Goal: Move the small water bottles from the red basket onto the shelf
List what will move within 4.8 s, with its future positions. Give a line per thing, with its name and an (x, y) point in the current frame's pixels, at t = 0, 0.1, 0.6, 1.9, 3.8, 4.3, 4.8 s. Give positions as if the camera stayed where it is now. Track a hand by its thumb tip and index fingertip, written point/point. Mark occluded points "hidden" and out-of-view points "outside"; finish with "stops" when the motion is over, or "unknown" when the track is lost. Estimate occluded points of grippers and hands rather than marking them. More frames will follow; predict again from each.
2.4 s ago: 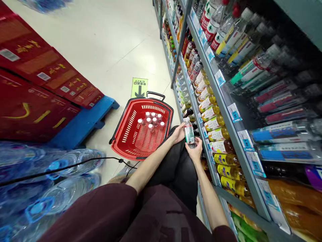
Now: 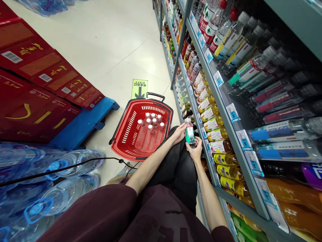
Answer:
small green-label water bottle: (190, 132) (190, 132) (190, 135) (211, 103) (268, 108) (267, 96) (257, 85)
left hand: (187, 125)/(189, 123) (187, 124)/(189, 123) (188, 126)/(189, 123) (224, 114)/(220, 89) (255, 113)/(262, 93) (251, 103)/(260, 81) (248, 94)/(265, 75)
right hand: (186, 143)/(195, 137) (188, 143)/(195, 137) (190, 142)/(195, 138) (188, 139)/(187, 140) unknown

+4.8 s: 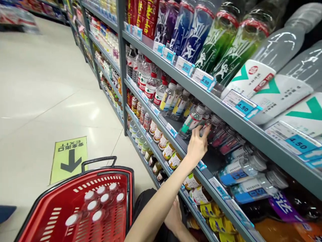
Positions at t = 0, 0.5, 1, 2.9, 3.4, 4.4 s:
left hand: (205, 139)/(209, 125) (203, 142)/(204, 126) (211, 140)/(206, 123) (187, 177)/(190, 172) (151, 201)/(151, 199) (123, 235)/(118, 239)
right hand: (163, 207)/(159, 202) (166, 204)/(163, 206) (166, 204)/(163, 205) (167, 204)/(164, 199) (168, 208)/(167, 211) (168, 208)/(168, 212)

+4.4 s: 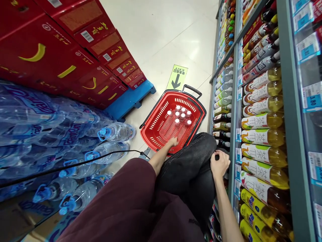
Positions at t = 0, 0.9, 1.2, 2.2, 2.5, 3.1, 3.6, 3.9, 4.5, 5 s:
small pink-label water bottle: (188, 124) (182, 131) (180, 133) hidden hidden hidden (227, 168) (221, 164) (217, 155) (217, 154)
right hand: (216, 153)/(214, 155) (217, 152)/(215, 154) (217, 153)/(215, 154) (214, 157)/(213, 158) (210, 160)/(210, 160) (205, 162)/(206, 159) (203, 163)/(208, 155) (202, 160)/(210, 154) (205, 157)/(211, 152) (205, 157)/(212, 152)

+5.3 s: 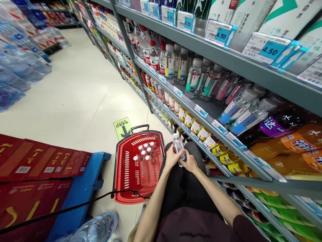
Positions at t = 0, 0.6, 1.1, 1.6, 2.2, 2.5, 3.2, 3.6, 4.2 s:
small pink-label water bottle: (179, 148) (185, 115) (210, 91) (213, 97) (220, 97) (220, 95) (224, 98) stops
left hand: (183, 149)/(179, 148) (195, 121)/(186, 111) (224, 103)/(215, 80) (223, 105)/(218, 89) (224, 106)/(220, 83) (220, 106)/(220, 85) (219, 107)/(220, 91) (217, 107)/(221, 93) (217, 107)/(222, 94)
right hand: (179, 158)/(181, 149) (185, 152)/(182, 152) (185, 151)/(182, 152) (184, 151)/(181, 152) (182, 152)/(180, 153) (181, 153)/(180, 153) (179, 154)/(178, 154) (177, 155)/(176, 155) (177, 156)/(177, 156)

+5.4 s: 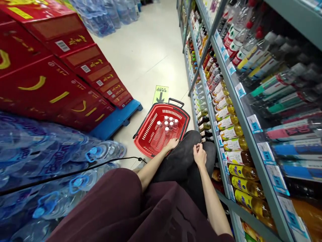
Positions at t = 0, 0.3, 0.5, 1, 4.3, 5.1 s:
small green-label water bottle: (166, 124) (166, 124) (166, 124) (166, 124) (214, 151) (203, 137)
left hand: (178, 140)/(178, 142) (169, 155)/(166, 154) (168, 156)/(165, 155) (168, 145)/(165, 145) (214, 150)/(216, 147) (202, 134)/(203, 138)

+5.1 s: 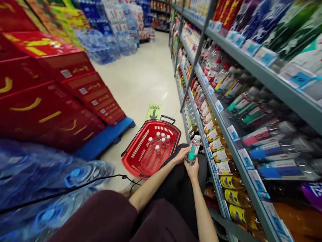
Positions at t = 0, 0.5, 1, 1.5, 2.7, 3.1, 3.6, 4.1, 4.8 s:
small green-label water bottle: (193, 150) (192, 149) (192, 149) (189, 149) (185, 150) (184, 148) (183, 148) (181, 150) (182, 150)
left hand: (191, 147)/(193, 152) (189, 146)/(193, 149) (188, 144)/(192, 147) (182, 141)/(187, 140) (178, 139)/(184, 140) (175, 138)/(182, 140) (175, 138)/(182, 139) (173, 141)/(180, 138) (174, 141)/(181, 140)
right hand: (185, 159)/(190, 157) (184, 161)/(192, 156) (186, 160)/(194, 156) (192, 159)/(189, 160) (195, 155)/(187, 159) (190, 158)/(191, 153) (185, 160)/(191, 153) (188, 161)/(186, 154) (190, 160)/(189, 152)

